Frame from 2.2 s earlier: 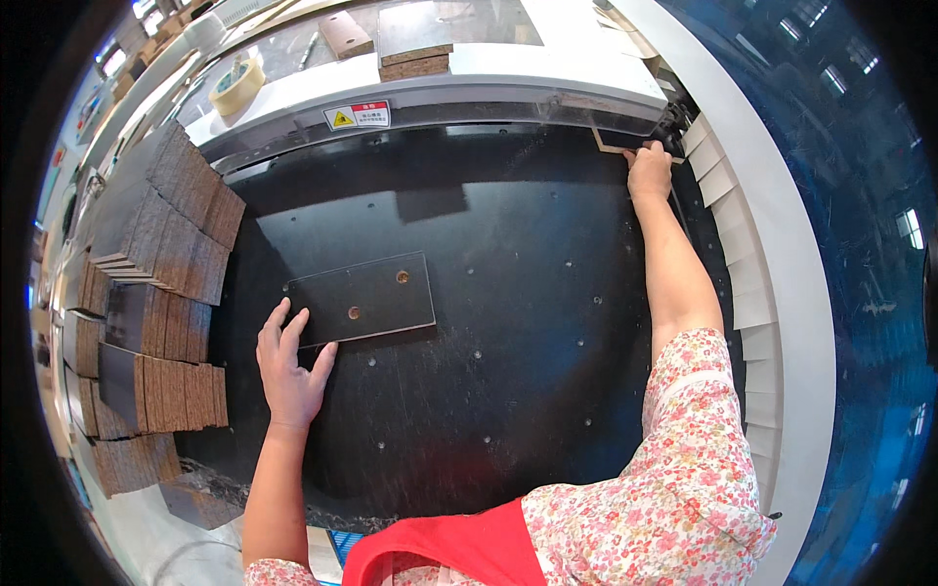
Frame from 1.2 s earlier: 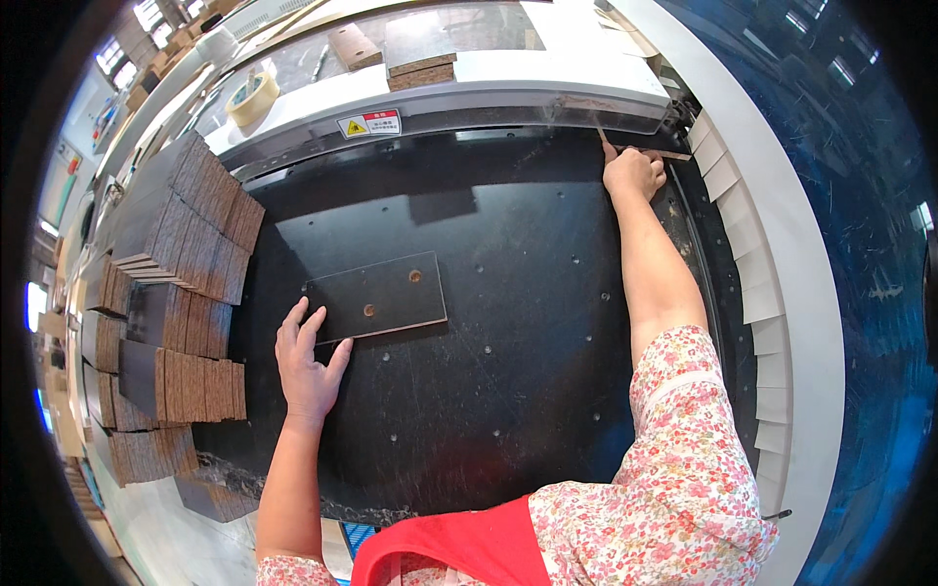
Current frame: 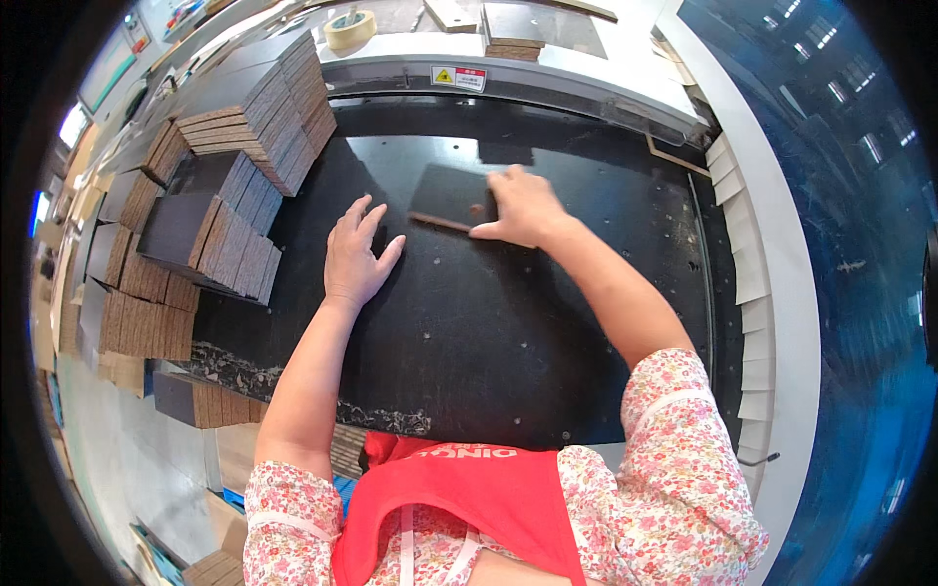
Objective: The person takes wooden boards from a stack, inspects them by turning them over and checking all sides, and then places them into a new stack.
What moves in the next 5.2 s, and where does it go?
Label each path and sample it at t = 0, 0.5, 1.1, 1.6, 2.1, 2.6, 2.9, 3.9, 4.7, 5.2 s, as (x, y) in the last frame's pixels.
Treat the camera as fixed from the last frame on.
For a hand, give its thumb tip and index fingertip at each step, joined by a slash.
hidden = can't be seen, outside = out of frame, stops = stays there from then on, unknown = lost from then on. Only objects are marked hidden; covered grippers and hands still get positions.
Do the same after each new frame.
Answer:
dark board with two holes: (466, 202) (641, 190) (648, 175) (667, 160) (656, 163) (640, 158) (619, 175) (642, 186) (465, 348) (431, 342)
left hand: (397, 240)/(382, 208) (400, 236)/(384, 218) (399, 236)/(386, 218) (397, 237)/(386, 217) (396, 236)/(385, 216) (396, 236)/(386, 217) (397, 236)/(387, 217) (396, 237)/(384, 219) (431, 348)/(416, 297) (411, 383)/(380, 329)
right hand: (480, 232)/(499, 182) (650, 183)/(662, 175) (659, 169)/(669, 160) (678, 156)/(683, 157) (670, 157)/(672, 165) (651, 170)/(662, 177) (629, 190)/(634, 176) (640, 211)/(642, 205) (430, 308)/(433, 296) (518, 298)/(523, 292)

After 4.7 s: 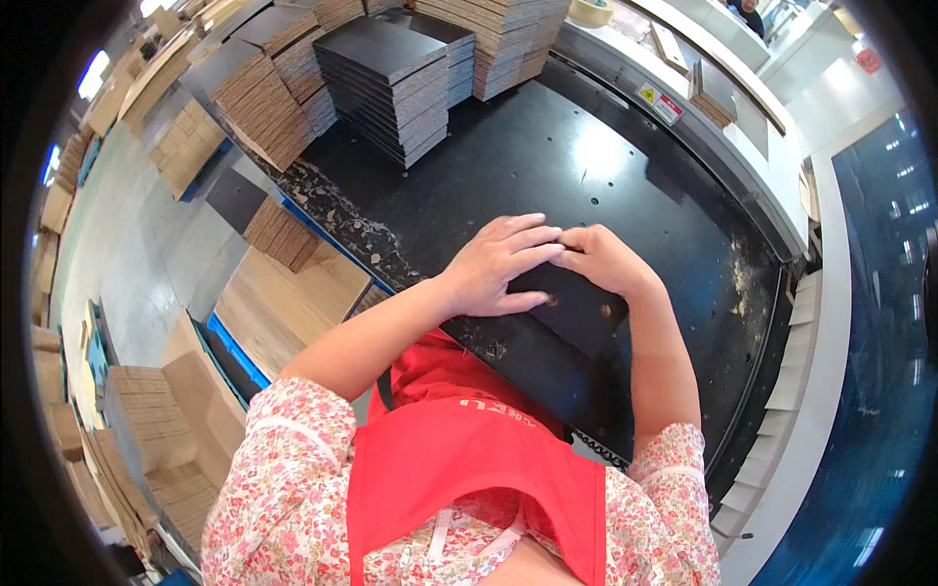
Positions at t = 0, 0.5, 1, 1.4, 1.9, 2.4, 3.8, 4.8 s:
dark board with two holes: (572, 305) (544, 288) (456, 207) (431, 214) (359, 220) (328, 217) (386, 144) (391, 154)
stack of dark boards: (384, 85) (384, 85) (384, 85) (384, 85) (384, 85) (384, 82) (593, 263) (675, 366)
left hand: (538, 290)/(555, 240) (493, 313)/(500, 249) (442, 255)/(410, 212) (418, 265)/(385, 221) (360, 275)/(324, 242) (335, 270)/(300, 244) (383, 183)/(351, 157) (556, 392)/(601, 243)
right hand: (553, 257)/(557, 251) (624, 294)/(628, 292) (631, 301)/(633, 307) (624, 295)/(627, 295) (488, 224)/(520, 179) (405, 170)/(461, 112) (585, 371)/(598, 337) (626, 442)/(683, 381)

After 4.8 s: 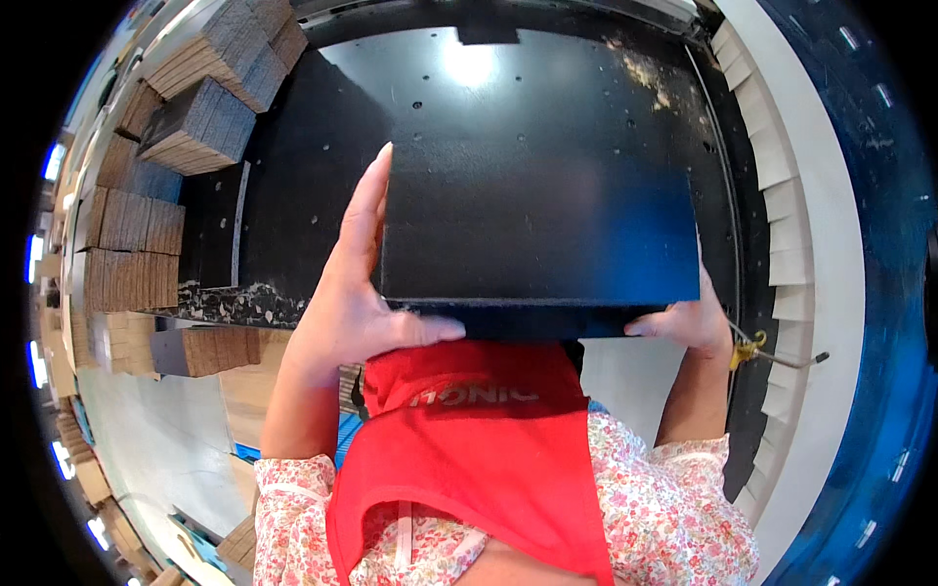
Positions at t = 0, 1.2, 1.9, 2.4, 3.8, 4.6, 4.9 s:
stack of dark boards: (539, 234) (530, 118) (530, 155) (522, 178) (582, 160) stops
stack of dark boards: (539, 319) (523, 266) (523, 266) (525, 291) (571, 259) stops
yellow air blow gun: (749, 350) (749, 350) (749, 350) (749, 350) (749, 350) (732, 266) (704, 276)
left hand: (466, 337)/(393, 150) (470, 177)/(444, 75) (392, 127)/(437, 123) (368, 329)/(382, 215) (511, 187)/(526, 150) (506, 180)/(529, 150) (503, 180)/(528, 150)
right hand: (618, 325)/(643, 219) (587, 199)/(611, 118) (642, 135)/(605, 134) (639, 145)/(599, 137) (673, 270)/(675, 258) (717, 280)/(713, 270) (701, 293)/(709, 299)

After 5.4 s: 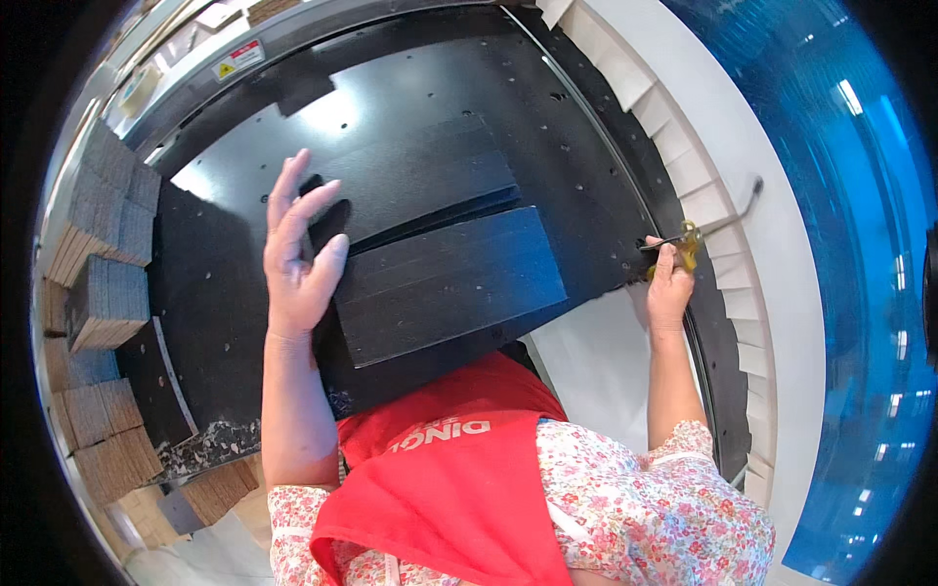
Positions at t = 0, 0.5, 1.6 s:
stack of dark boards: (418, 179) (418, 179) (397, 177)
yellow air blow gun: (687, 243) (673, 277) (673, 277)
left hand: (336, 244)/(337, 190) (333, 241)/(324, 175) (281, 203)/(309, 166)
right hand: (663, 246)/(653, 244) (630, 321)/(649, 306) (499, 128)/(458, 113)

